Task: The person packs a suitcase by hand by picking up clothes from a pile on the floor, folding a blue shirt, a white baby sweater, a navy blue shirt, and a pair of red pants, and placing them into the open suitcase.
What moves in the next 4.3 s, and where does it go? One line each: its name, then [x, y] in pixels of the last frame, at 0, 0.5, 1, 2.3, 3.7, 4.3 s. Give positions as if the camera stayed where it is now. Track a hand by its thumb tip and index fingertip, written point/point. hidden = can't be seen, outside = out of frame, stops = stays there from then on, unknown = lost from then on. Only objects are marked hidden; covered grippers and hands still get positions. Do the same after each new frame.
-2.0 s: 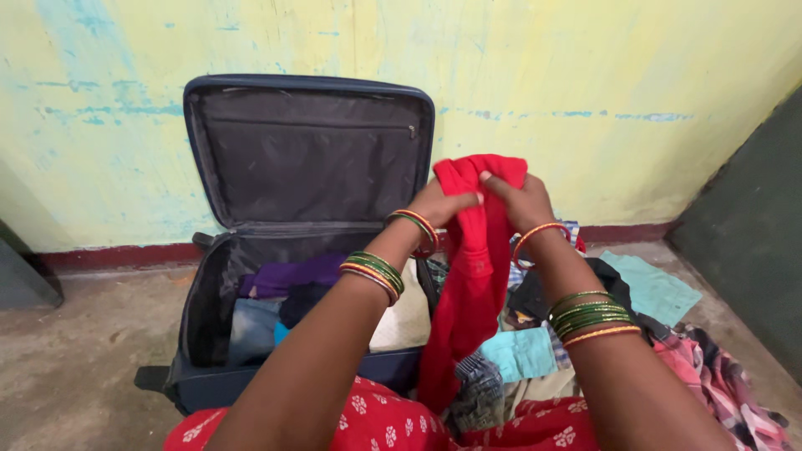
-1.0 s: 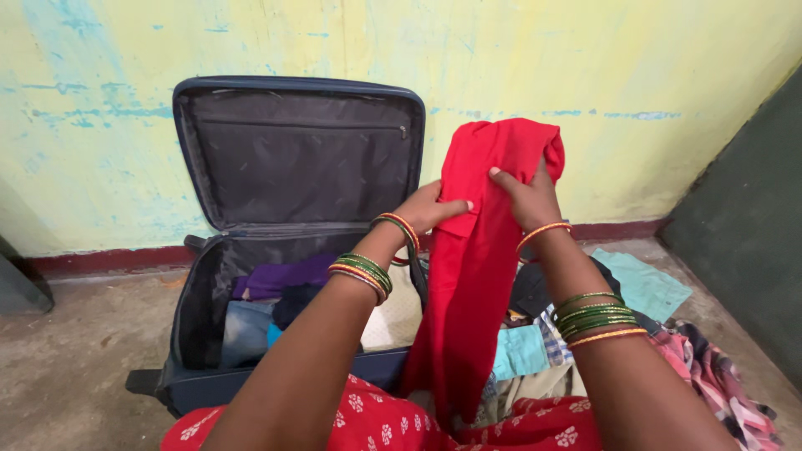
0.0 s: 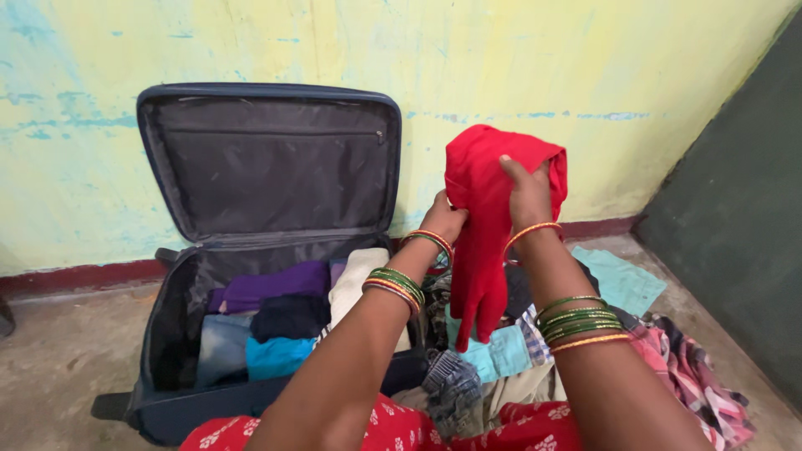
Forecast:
red pants: [486, 207] [436, 240] [412, 219] [422, 234] [395, 231] [388, 231]
left hand: [465, 209]/[454, 193] [443, 220]/[409, 186] [380, 188]/[359, 182] [406, 200]/[392, 182] [369, 188]/[367, 186] [363, 186]/[362, 184]
right hand: [505, 155]/[528, 142] [436, 162]/[452, 157] [356, 181]/[368, 181] [449, 215]/[447, 198] [401, 235]/[408, 196] [399, 230]/[399, 201]

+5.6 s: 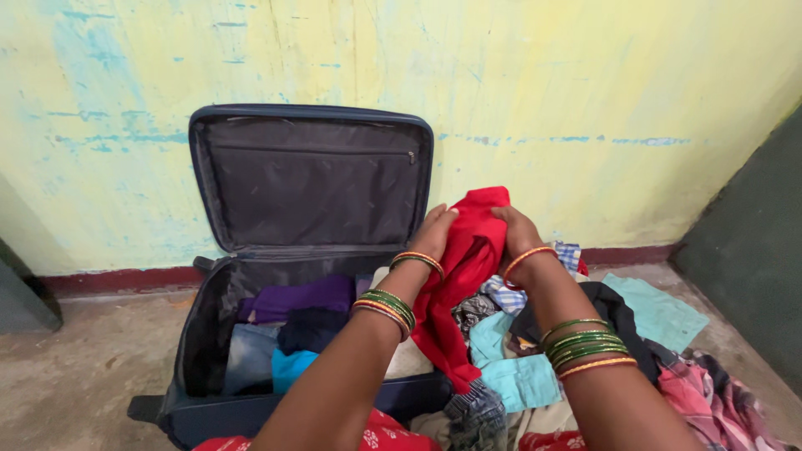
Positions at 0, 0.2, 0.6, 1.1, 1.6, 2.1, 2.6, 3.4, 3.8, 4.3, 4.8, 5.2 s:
red pants: [464, 257] [464, 258] [457, 250] [453, 248] [459, 254] [464, 262] [471, 262] [466, 241] [452, 231] [439, 227] [435, 233] [445, 226]
left hand: [452, 209]/[446, 205] [447, 215]/[453, 221] [420, 209]/[444, 230] [418, 211]/[433, 226] [450, 213]/[439, 216] [470, 223]/[440, 214] [455, 205]/[465, 224] [443, 209]/[445, 219] [412, 212]/[436, 226] [391, 205]/[420, 215] [409, 211]/[413, 215] [433, 211]/[418, 199]
right hand: [496, 207]/[477, 213] [493, 203]/[478, 208] [496, 202]/[475, 203] [486, 221]/[479, 222] [486, 246]/[503, 231] [484, 225]/[494, 233] [470, 216]/[466, 237] [477, 204]/[472, 213] [475, 193]/[462, 198] [470, 199]/[449, 196] [469, 223]/[455, 225] [472, 219]/[479, 220]

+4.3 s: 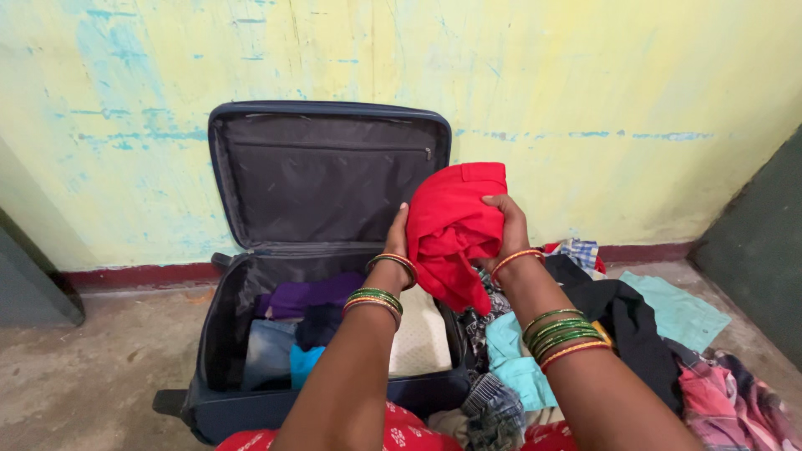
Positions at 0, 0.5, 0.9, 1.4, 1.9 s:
red pants: [454, 225] [449, 231] [458, 225] [443, 235] [467, 240]
left hand: [404, 203]/[433, 213] [423, 210]/[427, 213] [447, 210]/[432, 197] [485, 232]/[476, 206] [476, 219]/[485, 209]
right hand: [487, 198]/[464, 194] [484, 221]/[469, 223] [485, 218]/[492, 219] [484, 194]/[455, 216] [501, 215]/[487, 221]

